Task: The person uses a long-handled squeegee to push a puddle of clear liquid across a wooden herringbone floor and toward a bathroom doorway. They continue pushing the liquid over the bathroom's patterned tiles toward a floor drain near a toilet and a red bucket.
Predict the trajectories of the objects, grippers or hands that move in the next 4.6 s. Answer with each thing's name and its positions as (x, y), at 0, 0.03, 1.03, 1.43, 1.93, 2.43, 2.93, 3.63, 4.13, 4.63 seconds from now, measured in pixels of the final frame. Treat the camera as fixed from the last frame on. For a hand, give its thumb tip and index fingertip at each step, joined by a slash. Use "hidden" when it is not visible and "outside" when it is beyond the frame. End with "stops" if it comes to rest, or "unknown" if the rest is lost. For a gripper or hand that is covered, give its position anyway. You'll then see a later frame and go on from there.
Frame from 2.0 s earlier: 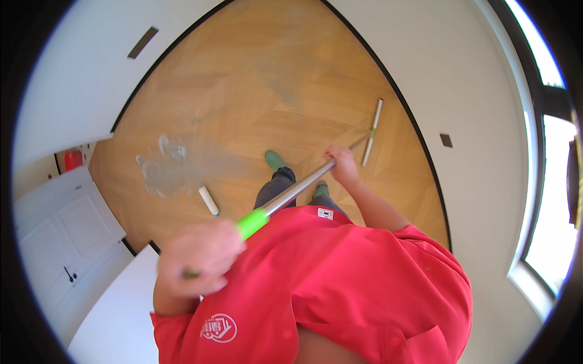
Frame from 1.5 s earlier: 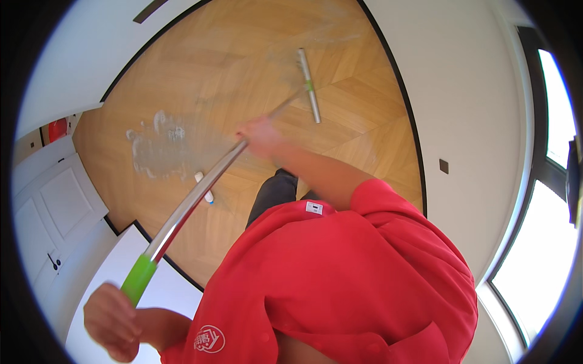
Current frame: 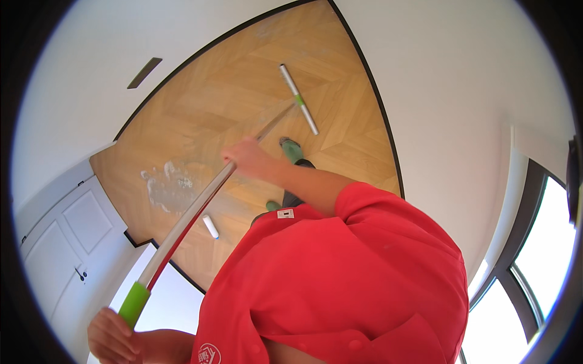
long-handled squeegee with green grip: (222, 177) (218, 181) (290, 100) (274, 70) (270, 80) (212, 120) (169, 175) (183, 216) (227, 226) (193, 263)
left hand: (105, 357)/(124, 362) outside (157, 266)/(161, 268) (197, 220)/(193, 232) (190, 219)/(188, 232) (142, 273)/(157, 281) (142, 325)/(156, 331) (155, 344)/(167, 355) (177, 330)/(189, 332) outside
right hand: (233, 165)/(230, 162) (229, 170)/(225, 168) (302, 94)/(301, 92) (285, 66)/(284, 63) (290, 73)/(288, 69) (243, 111)/(237, 105) (189, 162)/(185, 163) (199, 203)/(197, 203) (260, 184)/(256, 182) (213, 224)/(212, 224)

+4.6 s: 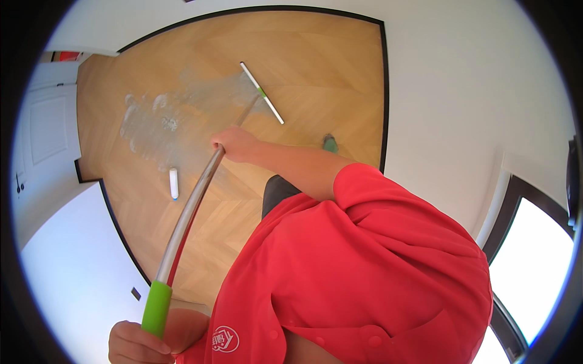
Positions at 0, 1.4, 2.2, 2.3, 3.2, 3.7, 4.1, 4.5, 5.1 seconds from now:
long-handled squeegee with green grip: (214, 161) (442, 60) (456, 61) (458, 62) (461, 63) (483, 59) (475, 25) outside outside
right hand: (221, 150)/(220, 149) (370, 69)/(374, 67) (381, 67)/(386, 65) (383, 67)/(387, 64) (386, 68)/(389, 65) (378, 73)/(375, 59) (421, 56)/(419, 54) (422, 41)/(421, 43) (441, 42)/(440, 43)

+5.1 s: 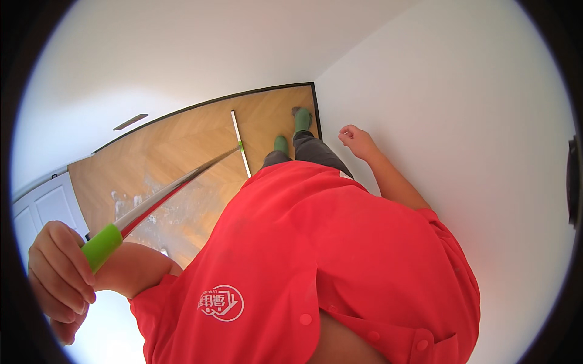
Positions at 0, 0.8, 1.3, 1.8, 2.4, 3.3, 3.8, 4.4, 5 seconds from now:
long-handled squeegee with green grip: (189, 177) (180, 171) (183, 153) (196, 146) (210, 138) (201, 139) (199, 169) (258, 239) (212, 242)
left hand: (81, 338)/(75, 310) (67, 307)/(66, 292) (47, 279)/(46, 263) unknown
right hand: (340, 136)/(343, 134) (337, 116)/(340, 116) (343, 115)/(345, 115) (342, 118)/(343, 117) (337, 114)/(338, 114) (341, 111)/(341, 111) (334, 111)/(335, 111) (248, 212)/(241, 198) (236, 206)/(231, 204)

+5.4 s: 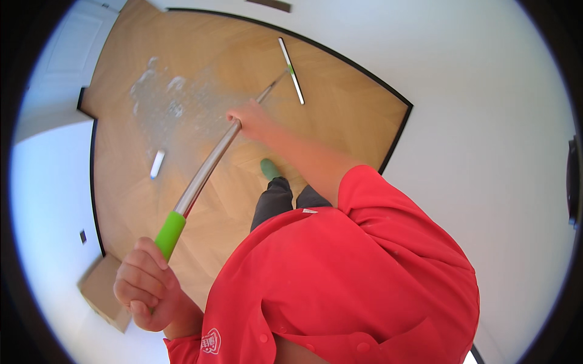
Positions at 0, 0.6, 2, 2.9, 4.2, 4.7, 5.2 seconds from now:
long-handled squeegee with green grip: (230, 136) (223, 208) (110, 140) (98, 61) (108, 63) (129, 67) (148, 89)
left hand: (135, 299)/(150, 302) (134, 333)/(151, 336) (53, 294)/(57, 282) unknown
right hand: (236, 128)/(233, 123) (250, 187)/(243, 181) (132, 137)/(132, 139) (134, 72)/(132, 72) (108, 60)/(107, 59) (130, 79)/(128, 82) (85, 39)/(84, 39)

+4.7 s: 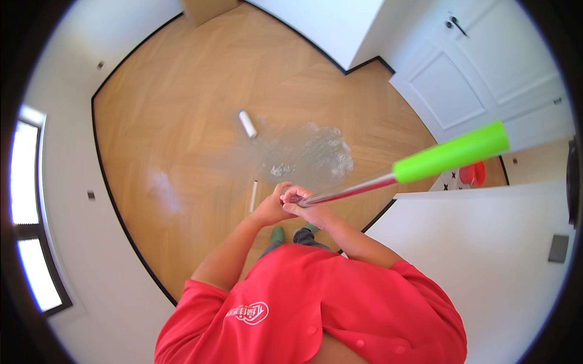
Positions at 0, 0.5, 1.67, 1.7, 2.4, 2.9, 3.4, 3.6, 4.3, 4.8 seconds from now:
long-handled squeegee with green grip: (310, 201) (256, 227) (361, 133) (356, 132) (301, 101) (338, 93) (377, 96) (385, 107) (433, 120) (455, 121)
white bottle with blue cap: (247, 124) (247, 124) (247, 124) (247, 124) (249, 112) (287, 100) (326, 96) (326, 96) (368, 101) (396, 103)
left hand: (297, 214)/(291, 191) (251, 225)/(248, 216) (338, 145)/(342, 135) (335, 144)/(340, 134) (289, 123)/(297, 118) (324, 117)/(331, 116) (361, 117)/(369, 118) (366, 128)/(373, 127) (401, 137)/(405, 135) (425, 134)/(428, 132)
right hand: (283, 209)/(284, 204) (336, 239)/(343, 233) (479, 166)/(472, 163) (479, 165)/(471, 161) (379, 83)/(385, 98) (408, 80)/(412, 95) (455, 102)/(454, 116) (509, 134)/(503, 146) (510, 131)/(510, 139) (521, 147)/(520, 150)

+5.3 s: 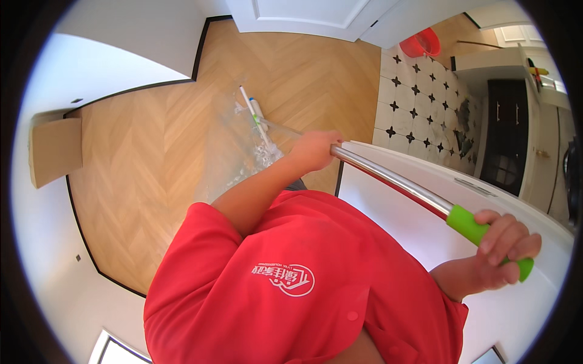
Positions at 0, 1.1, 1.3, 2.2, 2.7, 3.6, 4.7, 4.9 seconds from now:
long-handled squeegee with green grip: (345, 155) (433, 135) (418, 123) outside outside (285, 91) (382, 136) (405, 125)
white bottle with blue cap: (259, 114) (457, 97) stops
left hand: (332, 152)/(337, 142) (402, 124)/(405, 118) (382, 118)/(387, 109) unknown
right hand: (506, 285)/(510, 258) (493, 241)/(503, 230) (488, 208)/(504, 194) outside (302, 42)/(292, 33) (269, 100)/(264, 99) (362, 136)/(360, 142) (382, 123)/(381, 128)

